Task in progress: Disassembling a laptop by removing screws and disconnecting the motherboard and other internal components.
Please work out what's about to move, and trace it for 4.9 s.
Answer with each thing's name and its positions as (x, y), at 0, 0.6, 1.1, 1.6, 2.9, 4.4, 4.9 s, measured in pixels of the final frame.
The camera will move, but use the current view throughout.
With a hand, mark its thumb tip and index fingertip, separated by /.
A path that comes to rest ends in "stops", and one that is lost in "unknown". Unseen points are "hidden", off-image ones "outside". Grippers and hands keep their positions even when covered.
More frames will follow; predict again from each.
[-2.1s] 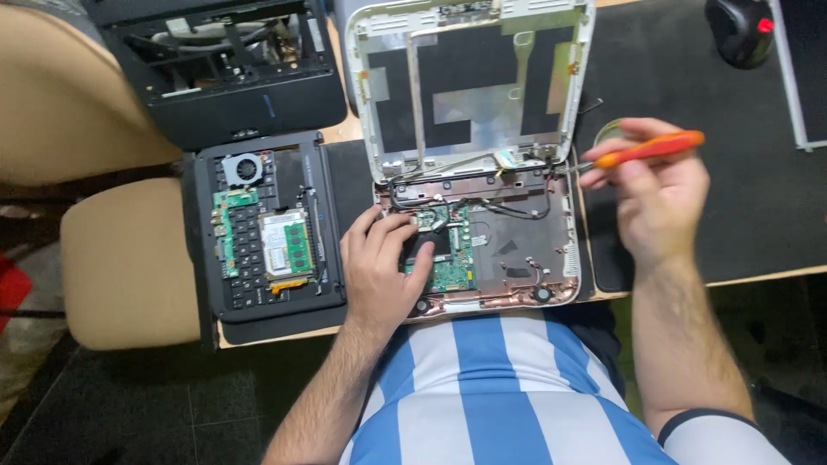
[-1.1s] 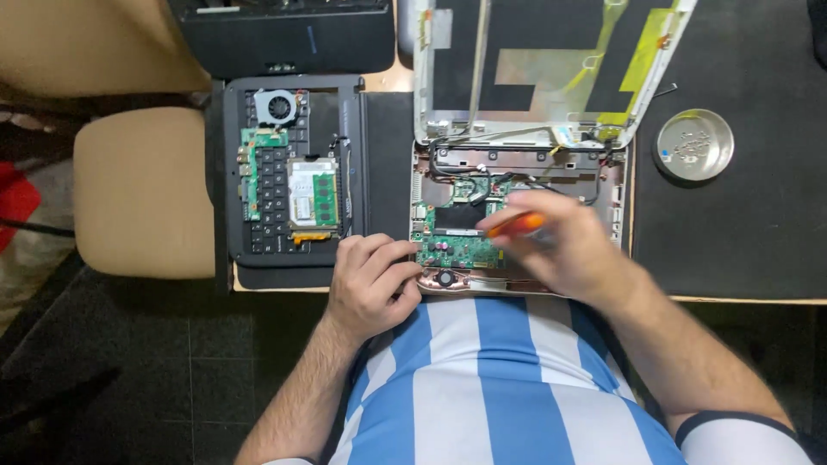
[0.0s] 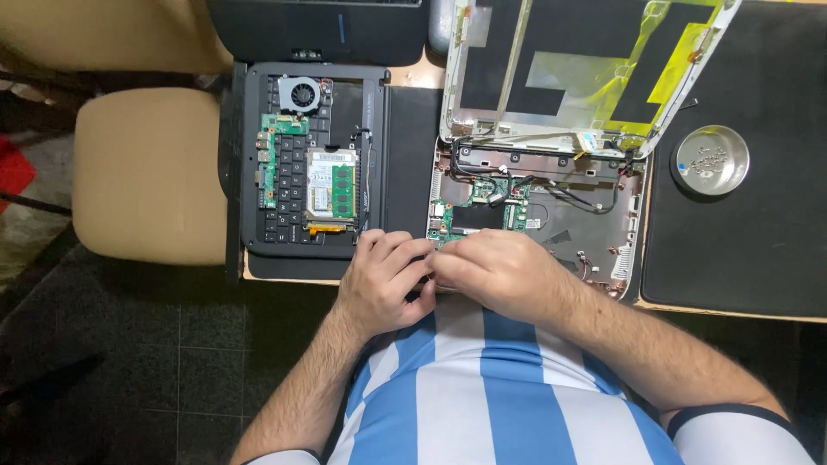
orange-handled screwdriver: hidden (455, 271) (453, 266) (450, 263) (444, 253) outside (583, 246)
green motherboard: (482, 213) (482, 213) (482, 213) (482, 213) (482, 213) (482, 213) (499, 228)
left hand: (435, 277)/(432, 270) (437, 278)/(435, 269) (436, 272)/(430, 273) (441, 268)/(432, 269) (441, 270)/(427, 272) (475, 268)/(470, 218) (479, 274)/(471, 215)
right hand: (436, 277)/(424, 261) (433, 296)/(428, 264) (435, 283)/(438, 261) (440, 270)/(433, 265) (437, 268)/(423, 238) (816, 158)/(824, 160) (578, 262)/(546, 238)

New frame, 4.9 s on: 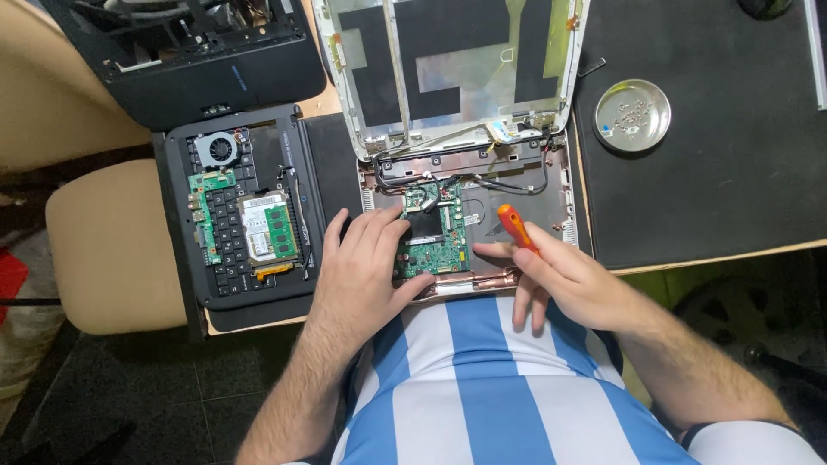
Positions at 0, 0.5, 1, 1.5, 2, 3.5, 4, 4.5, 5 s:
orange-handled screwdriver: (518, 232) (525, 223) (537, 225) (529, 219) (524, 210) (536, 191) (505, 199) (502, 189) (527, 188)
green motherboard: (432, 235) (432, 234) (430, 242) (423, 259) (422, 267) (433, 277) (409, 258) (424, 265) (424, 246)
left hand: (431, 281)/(406, 226) (439, 277)/(411, 225) (439, 277)/(402, 233) (427, 301)/(388, 247) (426, 314)/(386, 257) (446, 328)/(406, 274) (430, 306)/(376, 269) (437, 316)/(401, 280) (383, 259)/(375, 237)
right hand: (512, 252)/(485, 232) (520, 243)/(472, 248) (523, 244)/(487, 254) (515, 245)/(513, 262) (495, 244)/(509, 237) (495, 237)/(512, 219) (475, 237)/(470, 212) (463, 244)/(489, 226) (478, 253)/(512, 221)

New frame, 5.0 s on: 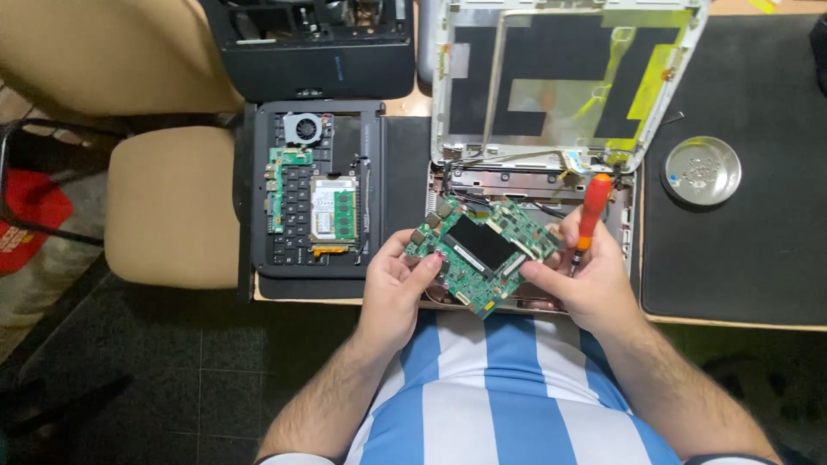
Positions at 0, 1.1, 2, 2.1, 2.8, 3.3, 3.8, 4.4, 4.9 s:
orange-handled screwdriver: (591, 217) (440, 202) (244, 197) (242, 196) (362, 73) (355, 119) (322, 138) (348, 132) (370, 73)
green motherboard: (482, 252) (363, 258) (261, 277) (263, 275) (264, 229) (243, 170) (266, 183) (304, 192) (329, 163)
small L-shaped green circuit board: (277, 183) (277, 183) (227, 187) (222, 190) (313, 145) (333, 186) (320, 201) (354, 217) (354, 217)
left hand: (439, 256)/(433, 234) (327, 268)/(328, 246) (218, 288)/(225, 271) (222, 287)/(228, 270) (228, 238)/(219, 215) (192, 151)/(207, 139) (223, 136)/(231, 136) (264, 142)/(276, 141) (303, 111)/(317, 120)
right hand: (528, 270)/(568, 245) (410, 257)/(401, 211) (234, 161)/(256, 172) (235, 157)/(254, 168) (344, 135)/(338, 87) (349, 178)/(340, 131) (337, 189)/(332, 166) (339, 186)/(357, 161) (352, 135)/(372, 111)

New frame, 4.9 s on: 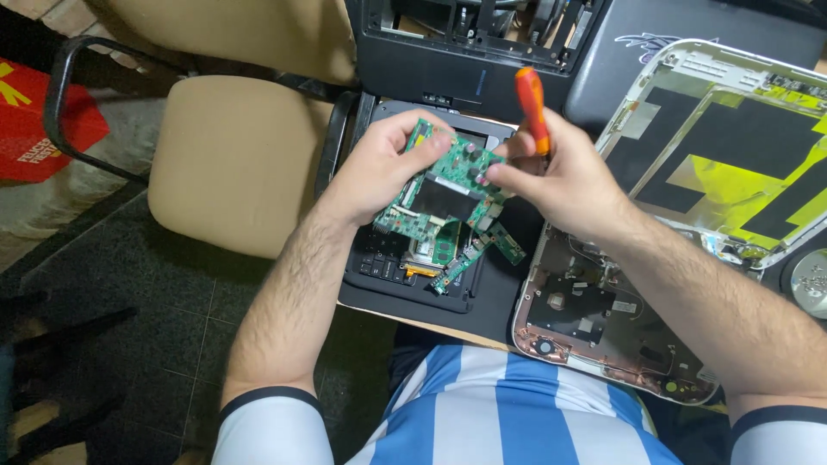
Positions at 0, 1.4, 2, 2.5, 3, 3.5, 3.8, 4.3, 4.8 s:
orange-handled screwdriver: (535, 114) (448, 61) (473, 210) (474, 276) (416, 228) (409, 224) (480, 269) (790, 330) outside
green motherboard: (446, 187) (405, 144) (412, 149) stops
small L-shaped green circuit board: (472, 254) (472, 254) (472, 254) (453, 293) (414, 192) (401, 202) hidden hidden hidden
left hand: (450, 136)/(454, 145) (371, 244)/(374, 204) (375, 239)/(380, 202) (374, 238)/(377, 205) (378, 242)/(382, 207) (377, 244)/(380, 224) (432, 281)/(433, 285) (563, 339)/(540, 339) (545, 317)/(545, 322)
right hand: (489, 170)/(525, 155) (421, 141)/(456, 86) (506, 245)/(495, 218) (490, 256)/(490, 255) (429, 218)/(428, 204) (414, 221)/(417, 206) (472, 280)/(496, 265) (772, 341)/(744, 348) (822, 349)/(809, 340)

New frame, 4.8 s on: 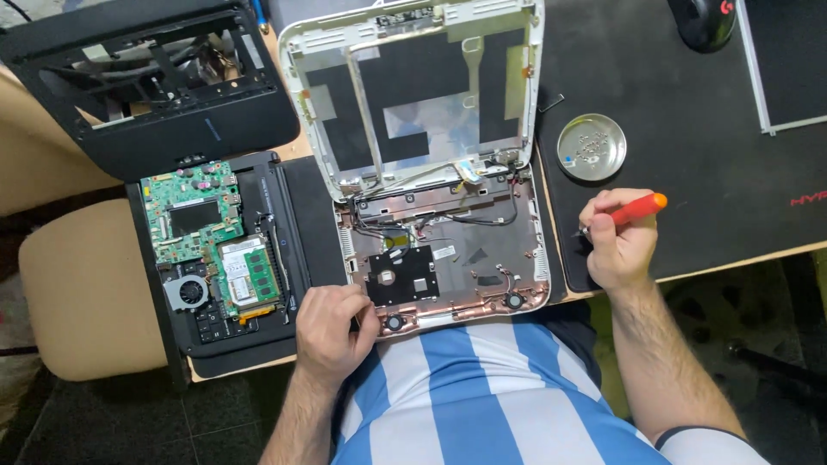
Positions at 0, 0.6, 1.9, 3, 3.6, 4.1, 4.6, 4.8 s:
orange-handled screwdriver: (631, 212) (625, 142) (651, 150) (575, 256) (593, 213) (678, 220) outside outside
white laptop with Alpinestars sticker: (433, 187) (433, 187) (452, 225) (448, 254) (439, 241) (507, 252) (619, 254) (662, 238)
left hand: (371, 298)/(370, 304) (295, 177)/(270, 137) (292, 224)/(304, 235) (382, 336)/(352, 245) (386, 280)/(364, 238) (424, 264)/(432, 224) (561, 224)/(554, 173) (604, 155)/(609, 144)
right hand: (600, 208)/(598, 203) (620, 136)/(593, 168) (630, 176)/(617, 168) (534, 286)/(567, 257) (533, 245)/(568, 231) (619, 246)/(649, 236) (764, 247)/(787, 249) (778, 265)/(813, 260)

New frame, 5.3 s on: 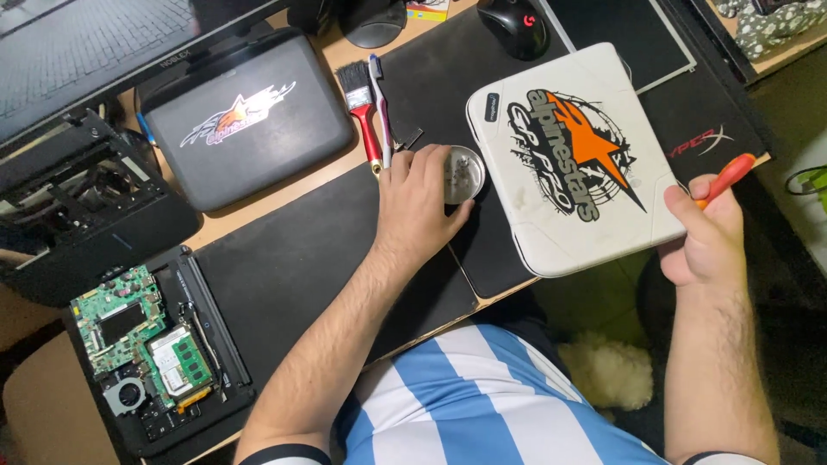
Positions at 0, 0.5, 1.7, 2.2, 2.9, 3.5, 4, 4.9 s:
orange-handled screwdriver: (724, 181) (656, 152) (586, 161) (571, 142) (564, 141) (557, 145) (539, 142) (541, 141)
white laptop with Alpinestars sticker: (575, 160) (520, 156) (480, 133) (468, 115) (461, 111) (458, 110) (447, 101) (454, 103)
round metal screw tin: (456, 174) (409, 224) (405, 233) stops
red-handled paintbrush: (363, 114) (363, 114) (363, 114) (363, 114) (349, 100) (334, 76) (313, 75) (423, 75)
white and pink toothbrush: (381, 110) (381, 110) (381, 110) (365, 79) (362, 82) (351, 81) (341, 90) (399, 59)
left hand: (465, 206)/(447, 152) (420, 253)/(398, 197) (392, 158)/(386, 155) (399, 156)/(386, 135) (384, 149)/(379, 147) (368, 135)/(364, 125) (348, 132)/(346, 125) (440, 135)/(426, 115)
right hand: (671, 190)/(700, 197) (603, 173)/(636, 166) (534, 220)/(568, 131) (520, 200)/(551, 111) (512, 197)/(544, 109) (508, 195)/(542, 110) (496, 190)/(528, 113) (490, 178)/(535, 152)

